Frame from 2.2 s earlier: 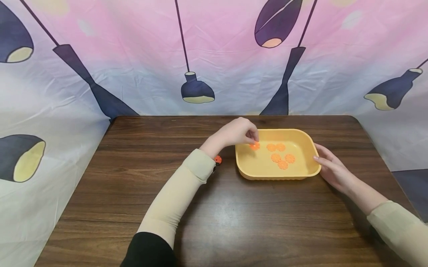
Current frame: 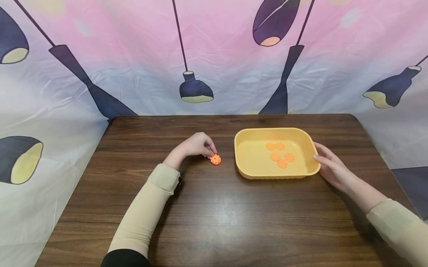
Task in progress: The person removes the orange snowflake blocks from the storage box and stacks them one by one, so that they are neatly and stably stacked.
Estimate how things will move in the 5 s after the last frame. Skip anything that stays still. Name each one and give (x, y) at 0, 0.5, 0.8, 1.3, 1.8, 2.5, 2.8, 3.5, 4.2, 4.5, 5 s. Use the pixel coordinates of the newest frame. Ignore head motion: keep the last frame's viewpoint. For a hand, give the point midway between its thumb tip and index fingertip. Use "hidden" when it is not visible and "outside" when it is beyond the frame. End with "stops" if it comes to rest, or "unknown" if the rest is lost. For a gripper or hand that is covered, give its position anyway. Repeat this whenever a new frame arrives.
left hand: (208, 154) (209, 155) (210, 154) (215, 143) (237, 139) (260, 146) (265, 148) (269, 152) (272, 157) (272, 157) (271, 154)

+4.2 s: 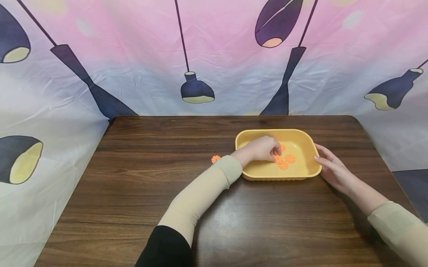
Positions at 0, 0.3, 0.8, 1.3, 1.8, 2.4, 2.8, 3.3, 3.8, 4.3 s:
orange snowflake block: (278, 159) (277, 159) (276, 158) (269, 154) (249, 148) (221, 151) (218, 156) stops
left hand: (273, 158) (273, 158) (272, 155) (265, 150) (244, 144) (214, 147) (211, 152) (209, 154) (210, 155) (214, 147)

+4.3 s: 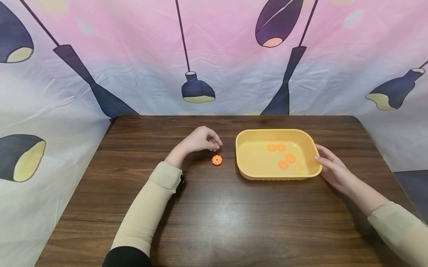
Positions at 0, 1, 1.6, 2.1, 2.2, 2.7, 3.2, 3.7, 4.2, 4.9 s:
orange snowflake block: (284, 165) (284, 165) (284, 165) (284, 165) (284, 165) (284, 165) (283, 165) (282, 165) (278, 166) (267, 153)
left hand: (215, 147) (252, 144) (269, 153) (276, 158) (277, 159) (280, 164) (280, 166) (279, 166) (273, 163) (263, 149)

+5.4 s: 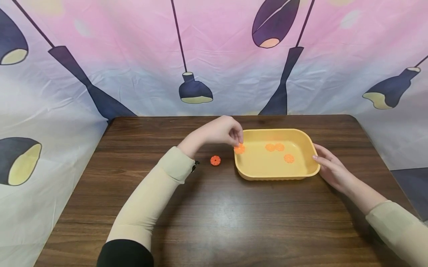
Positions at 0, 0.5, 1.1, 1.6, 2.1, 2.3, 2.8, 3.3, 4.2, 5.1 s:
orange snowflake block: (239, 149) (222, 155) (215, 158) stops
left hand: (235, 144) (216, 150) (208, 154) (207, 155) (207, 156) (208, 155) (215, 145) (236, 136) (263, 140) (269, 149)

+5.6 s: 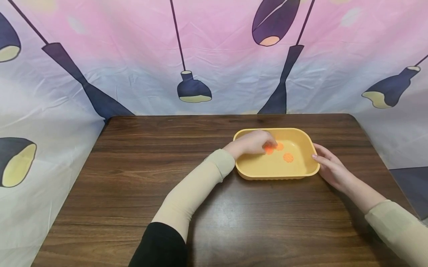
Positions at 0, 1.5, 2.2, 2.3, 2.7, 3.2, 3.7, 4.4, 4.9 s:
orange snowflake block: (269, 149) (265, 148) (236, 142) (227, 146) (218, 153) (213, 156) (214, 158) stops
left hand: (266, 149) (263, 146) (232, 137) (223, 142) (213, 149) (207, 152) (208, 153) (207, 153) (214, 144)

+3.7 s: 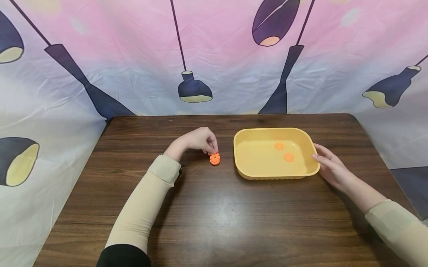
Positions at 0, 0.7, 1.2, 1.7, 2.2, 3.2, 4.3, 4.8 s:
orange snowflake block: (280, 146) (280, 146) (280, 146) (280, 146) (280, 146) (280, 146) (274, 151) (273, 153)
left hand: (209, 153) (208, 153) (215, 144) (236, 137) (258, 140) (276, 145) (272, 151) (269, 153)

